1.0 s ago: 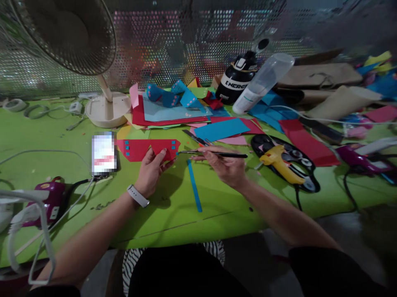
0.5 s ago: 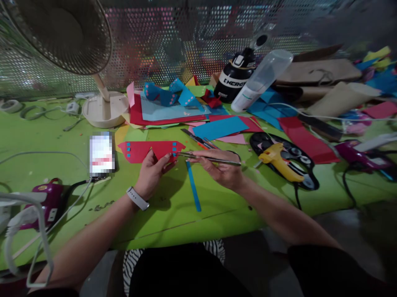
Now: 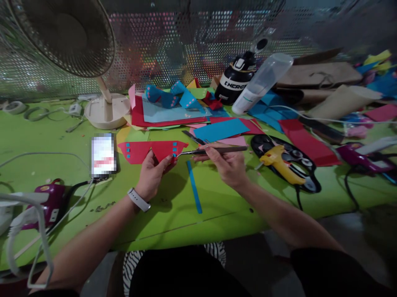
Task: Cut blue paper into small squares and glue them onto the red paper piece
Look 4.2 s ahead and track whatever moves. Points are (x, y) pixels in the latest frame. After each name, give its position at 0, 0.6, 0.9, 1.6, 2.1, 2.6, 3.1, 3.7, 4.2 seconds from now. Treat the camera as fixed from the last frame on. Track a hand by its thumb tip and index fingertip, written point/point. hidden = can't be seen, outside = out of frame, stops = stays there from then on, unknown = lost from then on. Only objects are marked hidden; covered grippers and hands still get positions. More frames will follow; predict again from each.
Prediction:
red paper piece with blue squares: (152, 152) (152, 151) (152, 151) (151, 151) (151, 150) (152, 150) (148, 148) (153, 150) (165, 143)
metal tweezers: (214, 151) (213, 149) (215, 150) (215, 150) (216, 151) (212, 150) (227, 147) hidden hidden
left hand: (174, 156)/(167, 151) (176, 157)/(167, 155) (176, 157)/(168, 153) (175, 157)/(166, 156) (174, 156)/(164, 157) (175, 157)/(167, 153) (169, 155)/(164, 149) (177, 163)/(175, 157) (182, 169)/(179, 154)
right hand: (206, 150)/(198, 150) (206, 148)/(199, 149) (206, 150)/(199, 149) (206, 147)/(199, 149) (208, 148)/(201, 149) (206, 147)/(199, 149) (217, 143)/(208, 144) (190, 163)/(185, 146) (192, 152)/(194, 154)

